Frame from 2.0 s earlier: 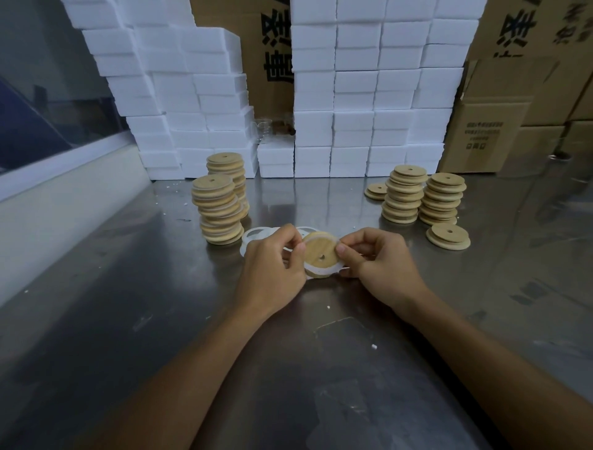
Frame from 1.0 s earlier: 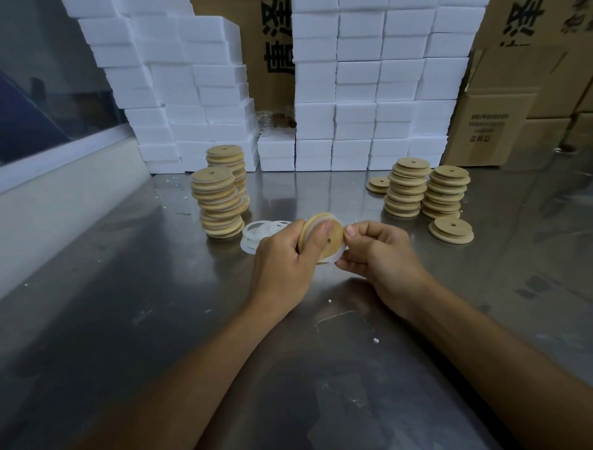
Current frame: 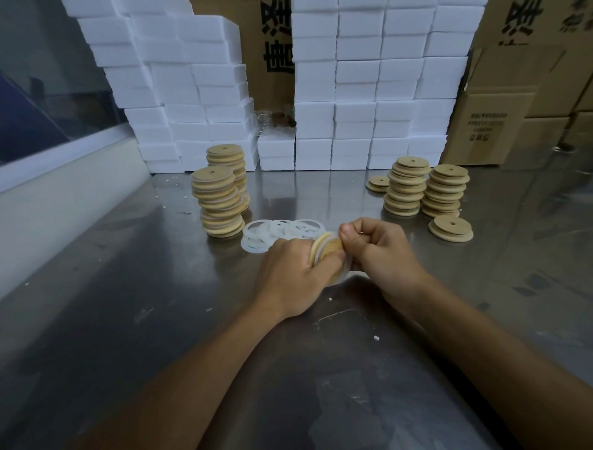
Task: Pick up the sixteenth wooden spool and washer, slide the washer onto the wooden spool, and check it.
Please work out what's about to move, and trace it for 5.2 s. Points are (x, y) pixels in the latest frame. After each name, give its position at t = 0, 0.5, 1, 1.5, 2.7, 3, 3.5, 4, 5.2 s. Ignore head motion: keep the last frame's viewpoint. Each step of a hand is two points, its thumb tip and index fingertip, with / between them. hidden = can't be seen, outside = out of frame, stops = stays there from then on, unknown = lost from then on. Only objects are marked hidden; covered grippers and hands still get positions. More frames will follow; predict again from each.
wooden spool: (329, 253) (328, 250) (325, 247) (318, 245) (333, 248) (328, 252) (337, 238) (329, 228) (324, 210)
translucent white ring washer: (332, 257) (331, 252) (327, 247) (321, 243) (334, 243) (335, 240) (336, 235) (331, 225) (327, 209)
left hand: (340, 246)/(330, 260) (337, 240)/(324, 256) (334, 235)/(322, 255) (332, 236)/(324, 252) (318, 234)/(318, 227) (314, 235)/(313, 240) (315, 231)/(314, 235) (311, 232)/(310, 241) (302, 225)/(308, 226)
right hand: (339, 227)/(335, 243) (341, 222)/(333, 247) (340, 222)/(325, 243) (340, 229)/(334, 241) (347, 225)/(350, 231) (331, 237)/(326, 232) (351, 221)/(352, 221) (350, 220)/(353, 216) (342, 215)/(343, 223)

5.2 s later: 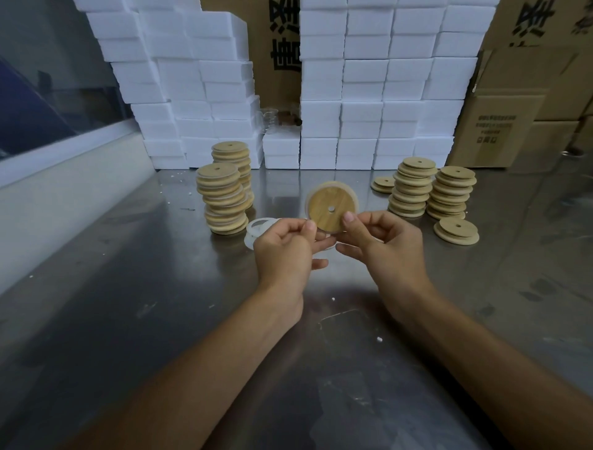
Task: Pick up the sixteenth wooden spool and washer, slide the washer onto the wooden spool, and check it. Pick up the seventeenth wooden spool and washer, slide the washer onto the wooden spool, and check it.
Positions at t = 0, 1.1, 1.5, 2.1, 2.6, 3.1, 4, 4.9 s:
wooden spool: (332, 209) (226, 242) (225, 243) (220, 248) stops
translucent white ring washer: (332, 208) (227, 245) (227, 244) hidden hidden (220, 250) stops
wooden spool: (457, 230) (457, 230) (457, 230) (435, 235) (421, 238) (371, 247) (366, 240) (335, 249)
translucent white ring washer: hidden hidden hidden hidden hidden hidden (304, 235) (328, 251)
left hand: (307, 224)/(312, 225) (199, 220)/(204, 238) (203, 225)/(193, 239) (217, 231)/(205, 238) (286, 241)/(282, 220) (291, 240)/(289, 240) (300, 233)/(309, 224) (323, 233)/(323, 233)
right hand: (348, 215)/(348, 223) (353, 221)/(350, 234) (354, 221)/(351, 235) (415, 241)/(433, 224) (405, 239)/(419, 232) (341, 254)/(369, 230) (363, 226)/(357, 220) (337, 227)/(338, 229)

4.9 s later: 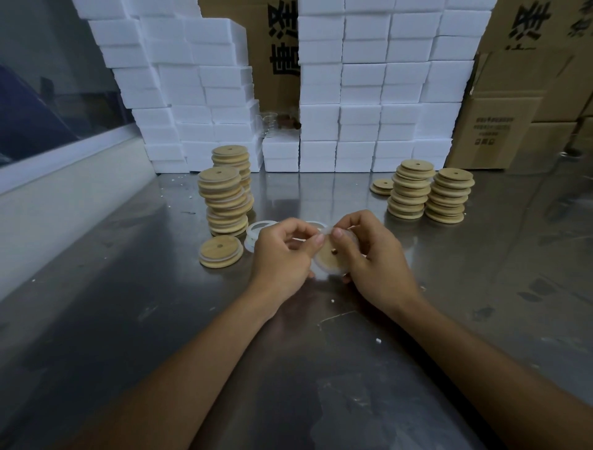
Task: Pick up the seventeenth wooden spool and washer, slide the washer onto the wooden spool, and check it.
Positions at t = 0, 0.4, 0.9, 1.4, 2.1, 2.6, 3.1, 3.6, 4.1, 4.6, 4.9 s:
wooden spool: (334, 251) (326, 250) (323, 251) (323, 251) (316, 248) (316, 254) (320, 238) (329, 242) (332, 258) (330, 250) (326, 242)
translucent white ring washer: (327, 253) (326, 250) (324, 251) (323, 251) (315, 252) (316, 260) (318, 240) (330, 244) (333, 261) (332, 253) (328, 244)
left hand: (322, 235)/(322, 236) (313, 231)/(317, 234) (305, 235)/(307, 235) (306, 231)/(307, 234) (292, 242)/(293, 245) (330, 243)/(309, 257) (321, 210)/(303, 243) (346, 238)/(334, 249) (343, 251)/(330, 269) (340, 240)/(330, 251) (335, 234)/(332, 250)
right hand: (336, 229)/(337, 232) (336, 234)/(337, 239) (332, 240)/(335, 241) (333, 238)/(339, 240) (333, 245)/(334, 245) (331, 244)/(327, 241) (335, 224)/(328, 231) (347, 226)/(339, 231) (342, 237)/(341, 242) (344, 226)/(338, 244) (345, 219)/(333, 236)

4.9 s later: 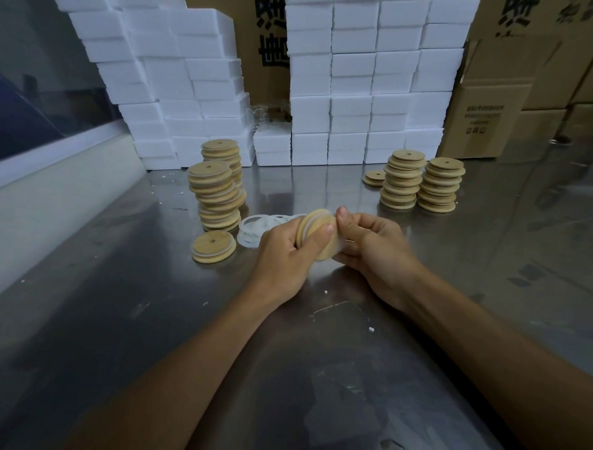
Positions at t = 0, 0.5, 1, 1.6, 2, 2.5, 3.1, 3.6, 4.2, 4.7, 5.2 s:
wooden spool: (317, 233) (320, 248) (323, 246) (319, 240) (321, 249) (307, 230) (325, 227) (328, 224) (329, 223) (328, 222) (335, 224)
translucent white ring washer: (320, 236) (321, 249) (324, 247) (320, 240) (320, 249) (306, 230) (325, 226) (328, 224) (329, 223) (328, 222) (334, 223)
left hand: (327, 225)/(324, 241) (338, 242)/(319, 263) (342, 242)/(325, 259) (333, 232)/(327, 241) (337, 246)/(328, 254) (316, 221)/(315, 235) (308, 228)/(304, 225) (314, 219)/(308, 228) (308, 226)/(305, 237) (302, 228)/(307, 235) (312, 229)/(313, 237)
right hand: (336, 210)/(325, 227) (323, 225)/(326, 231) (336, 222)/(334, 237) (339, 226)/(333, 237) (331, 229)/(331, 233) (321, 232)/(327, 232) (335, 221)/(339, 220) (343, 214)/(345, 214) (343, 211)/(347, 213) (345, 211)/(347, 213) (355, 212)/(354, 218)

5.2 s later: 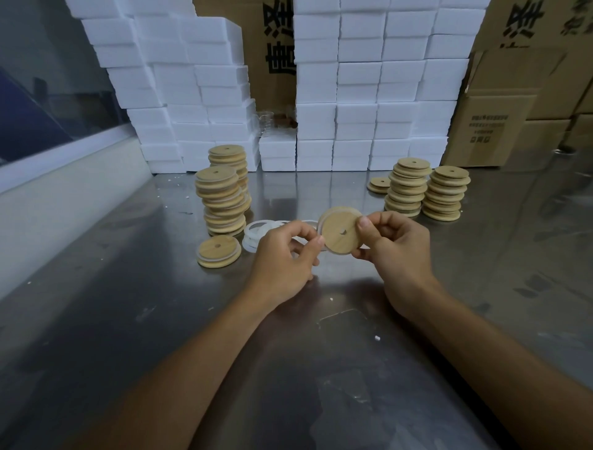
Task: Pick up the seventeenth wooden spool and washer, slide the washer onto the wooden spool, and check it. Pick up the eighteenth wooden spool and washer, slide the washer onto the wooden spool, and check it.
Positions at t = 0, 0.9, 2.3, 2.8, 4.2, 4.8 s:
wooden spool: (341, 231) (332, 241) (331, 235) (312, 221) (227, 241) hidden
translucent white ring washer: (340, 230) (332, 241) (331, 235) (312, 221) (228, 244) hidden
left hand: (318, 236)/(319, 244) (313, 238)/(311, 235) (304, 230)/(305, 236) (288, 223)/(290, 228) (202, 227)/(198, 235) (240, 227)/(233, 243)
right hand: (361, 219)/(360, 226) (345, 229)/(347, 232) (342, 220)/(345, 221) (330, 233)/(334, 238) (350, 226)/(352, 232) (396, 189)/(415, 173)

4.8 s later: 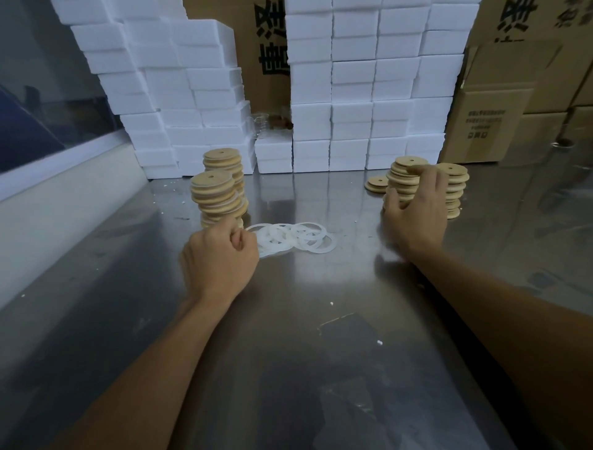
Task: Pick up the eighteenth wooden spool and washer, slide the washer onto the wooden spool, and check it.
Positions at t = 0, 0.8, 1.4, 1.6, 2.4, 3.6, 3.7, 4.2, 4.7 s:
wooden spool: (409, 165) (389, 170) (322, 213) (321, 217) (333, 221) (317, 246) stops
left hand: (237, 233)/(229, 249) (263, 244)/(255, 253) (306, 245)/(313, 234) (303, 246)/(310, 246) (294, 234)/(299, 243) (298, 231)/(298, 236) (296, 228)/(297, 236) (290, 237)/(295, 242) (290, 237)/(295, 242)
right hand: (394, 189)/(413, 172) (393, 182)/(396, 168) (328, 222)/(326, 203) (330, 228)/(324, 204) (345, 204)/(329, 210) (319, 225)/(319, 228) (322, 222)/(320, 226) (325, 226)/(323, 230) (327, 228)/(328, 231)

